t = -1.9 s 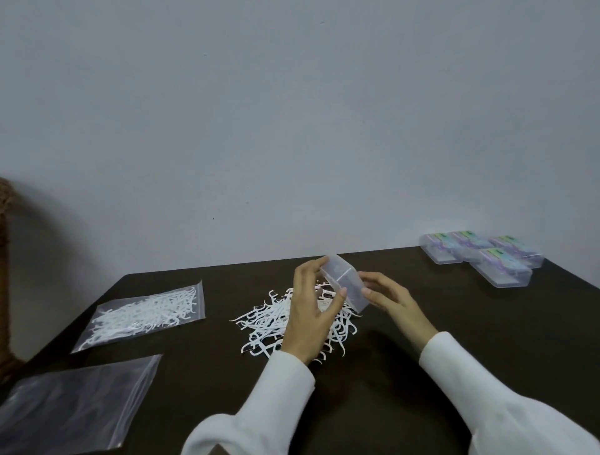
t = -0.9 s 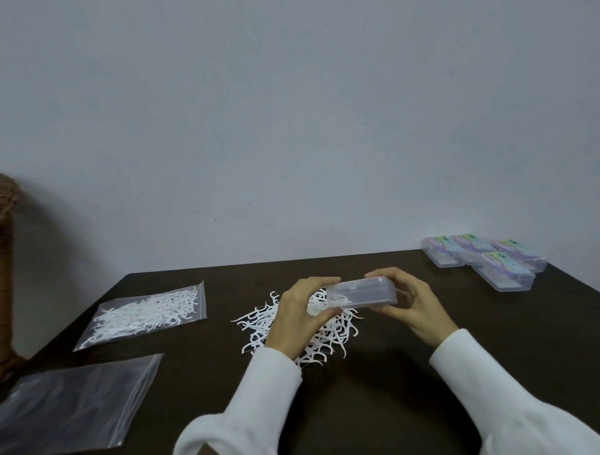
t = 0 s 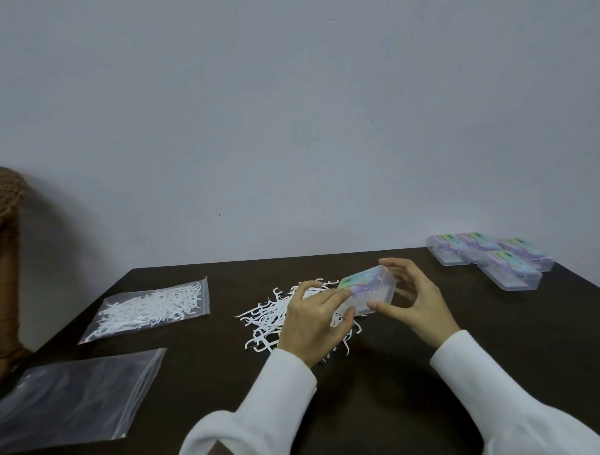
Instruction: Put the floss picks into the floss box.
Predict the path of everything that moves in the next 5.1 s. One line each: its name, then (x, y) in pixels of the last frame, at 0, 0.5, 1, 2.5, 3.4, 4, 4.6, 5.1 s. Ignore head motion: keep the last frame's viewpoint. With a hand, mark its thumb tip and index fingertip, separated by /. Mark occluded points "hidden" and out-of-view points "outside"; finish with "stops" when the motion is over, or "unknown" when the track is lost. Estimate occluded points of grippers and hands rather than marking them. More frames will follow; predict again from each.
clear plastic floss box: (366, 290) (367, 289) (373, 278) (404, 294) stops
small bunch of white floss picks: hidden hidden hidden hidden hidden (270, 296) (308, 278) (369, 265)
few white floss picks: hidden hidden hidden hidden hidden (327, 277) (380, 273) (423, 276)
left hand: (354, 305)/(352, 292) (349, 299)/(347, 289) (335, 284)/(338, 267) (278, 311)/(287, 297) (279, 319)/(285, 309) (267, 306)/(271, 292) (300, 286)/(301, 280) (364, 271)/(363, 267)
right hand: (365, 303)/(378, 261) (365, 303)/(386, 265) (380, 295)/(386, 255) (363, 315)/(347, 297) (316, 309)/(311, 303) (331, 285)/(326, 270) (377, 272)/(377, 257) (421, 275)/(422, 255)

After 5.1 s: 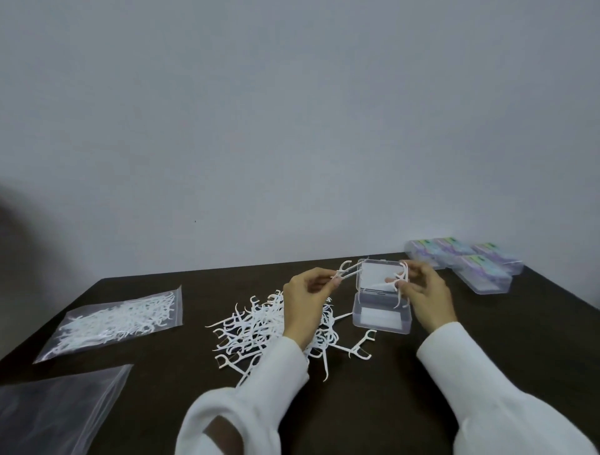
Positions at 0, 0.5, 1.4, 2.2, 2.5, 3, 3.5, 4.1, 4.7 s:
small bunch of white floss picks: (347, 271) (363, 270) (363, 269) (365, 271) (339, 268) (350, 271) (364, 287) (375, 285) (375, 285)
few white floss picks: (400, 281) (383, 290) (381, 314) (381, 314) (381, 314) (381, 314) hidden hidden hidden
single white floss pick: hidden hidden hidden (379, 280) (398, 262) (370, 287) hidden hidden hidden
left hand: (342, 278)/(341, 273) (353, 276)/(353, 274) (359, 275)/(359, 275) (363, 280)/(362, 277) (341, 274)/(340, 274) (350, 279)/(348, 279) (371, 297)/(369, 293) (367, 299)/(365, 288) (365, 291)/(364, 288)
right hand: (399, 280)/(400, 260) (385, 281)/(385, 277) (377, 290)/(380, 271) (370, 290)/(371, 285) (398, 270)/(400, 265) (381, 275)/(382, 263) (375, 280)/(374, 281) (384, 278)/(387, 274) (381, 280)/(381, 274)

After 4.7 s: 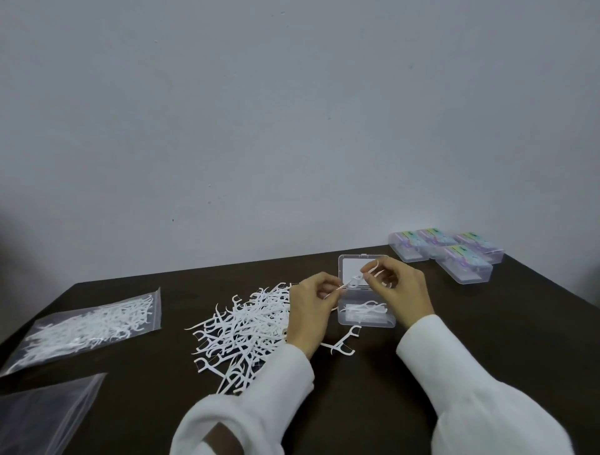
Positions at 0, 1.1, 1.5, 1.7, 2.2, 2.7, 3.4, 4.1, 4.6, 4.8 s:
small bunch of white floss picks: (356, 280) (369, 269) (383, 262) (381, 264) (358, 277) (360, 292) hidden hidden hidden hidden
left hand: (347, 286)/(345, 283) (353, 269)/(350, 260) (347, 277)/(345, 278) (346, 268)/(347, 273) (352, 265)/(355, 262) (354, 285)/(351, 282) (281, 307)/(289, 302) (253, 325)/(258, 319) (252, 335)/(241, 318) (245, 332)/(242, 320)
right hand: (362, 274)/(362, 268) (388, 256)/(388, 254) (399, 253)/(399, 250) (393, 256)/(394, 252) (369, 273)/(369, 268) (379, 283)/(377, 280) (314, 326)/(308, 309) (275, 324)/(271, 310) (282, 309)/(271, 296) (272, 319)/(269, 303)

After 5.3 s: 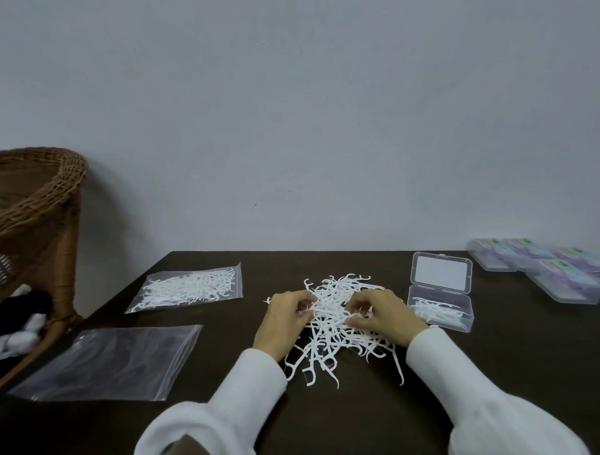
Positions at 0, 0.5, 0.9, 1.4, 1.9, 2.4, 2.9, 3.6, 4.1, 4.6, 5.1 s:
small bunch of white floss picks: hidden (313, 284) (342, 263) (398, 260) (419, 252) (438, 284) (431, 305) hidden hidden hidden hidden
single white floss pick: hidden (365, 297) (386, 287) (445, 289) (436, 300) hidden hidden hidden hidden hidden hidden
left hand: (313, 307)/(317, 294) (317, 291)/(318, 278) (345, 269)/(340, 259) (403, 259)/(396, 247) (424, 251)/(419, 240) (444, 284)/(449, 275) (425, 283)/(430, 273) (435, 292)/(435, 286) (411, 277)/(424, 275) (371, 285)/(384, 281) (318, 348)/(337, 312)
right hand: (343, 318)/(343, 310) (357, 293)/(358, 291) (384, 283)/(385, 276) (456, 270)/(457, 265) (437, 287)/(426, 281) (470, 274)/(459, 267) (439, 297)/(437, 295) (444, 309)/(442, 304) (434, 301)/(431, 299) (400, 313)/(372, 304) (380, 322)/(368, 312)

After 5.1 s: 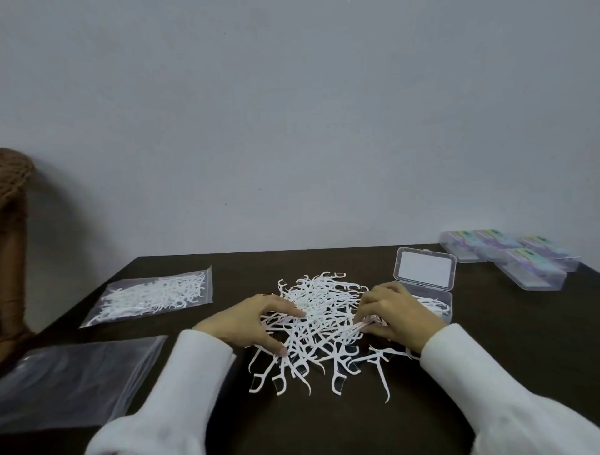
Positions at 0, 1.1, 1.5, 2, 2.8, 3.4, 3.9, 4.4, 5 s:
small bunch of white floss picks: hidden hidden (305, 302) (310, 286) (310, 276) (319, 270) (391, 256) (426, 289) (422, 304)
tangled bunch of white floss picks: hidden (364, 300) (363, 287) (364, 282) (363, 278) (375, 268) (437, 270) (451, 277) (438, 264)
left hand: (290, 352)/(309, 313) (319, 321)/(324, 312) (311, 316)/(313, 306) (307, 288)/(308, 280) (315, 281)/(317, 282) (325, 279)/(329, 279) (393, 256)/(395, 256) (427, 277)/(425, 270) (407, 257)/(404, 263)
right hand: (354, 320)/(343, 311) (358, 295)/(358, 297) (363, 287)/(360, 285) (366, 291)/(362, 281) (372, 281)/(377, 263) (389, 265)/(382, 259) (447, 266)/(438, 261) (459, 267)/(445, 264) (451, 259)/(438, 252)

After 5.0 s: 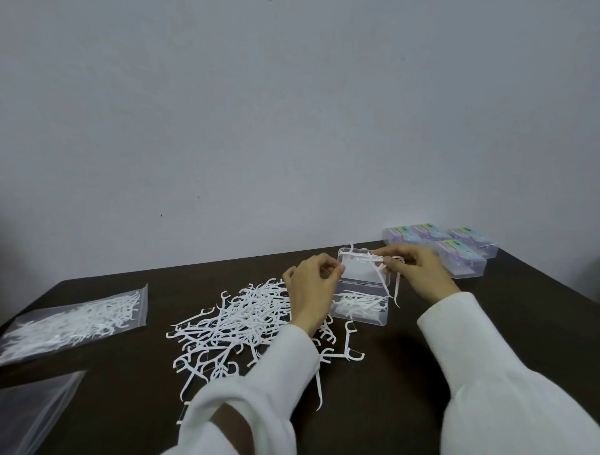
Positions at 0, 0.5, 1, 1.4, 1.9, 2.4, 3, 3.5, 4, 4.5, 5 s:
tangled bunch of white floss picks: (372, 262) (377, 273) (360, 282) (360, 303) hidden hidden hidden hidden hidden hidden hidden
white floss pick: hidden (326, 242) (325, 239) (314, 233) (342, 252) (361, 303) hidden hidden hidden hidden hidden
single white floss pick: hidden hidden hidden (412, 323) (412, 323) (402, 305) (365, 285) hidden hidden hidden hidden
pair of white floss picks: hidden hidden hidden hidden hidden hidden hidden (369, 293) (360, 286) (362, 266) (373, 259)
left hand: (344, 258)/(342, 263) (326, 249)/(329, 252) (324, 244)/(325, 248) (315, 239)/(317, 241) (343, 256)/(342, 262) (371, 289)/(358, 286) (345, 287)/(349, 277) (356, 288)/(355, 283) (351, 283)/(352, 279) (366, 283)/(357, 267) (358, 278)/(357, 269)
right hand: (384, 256)/(372, 250) (368, 269)/(366, 261) (360, 281)/(355, 274) (369, 266)/(365, 263) (403, 313)/(400, 308) (400, 312)/(404, 308) (368, 285)/(370, 279) (374, 299)/(374, 295) (369, 280)/(369, 280) (373, 257)/(371, 257) (396, 246)/(392, 244)

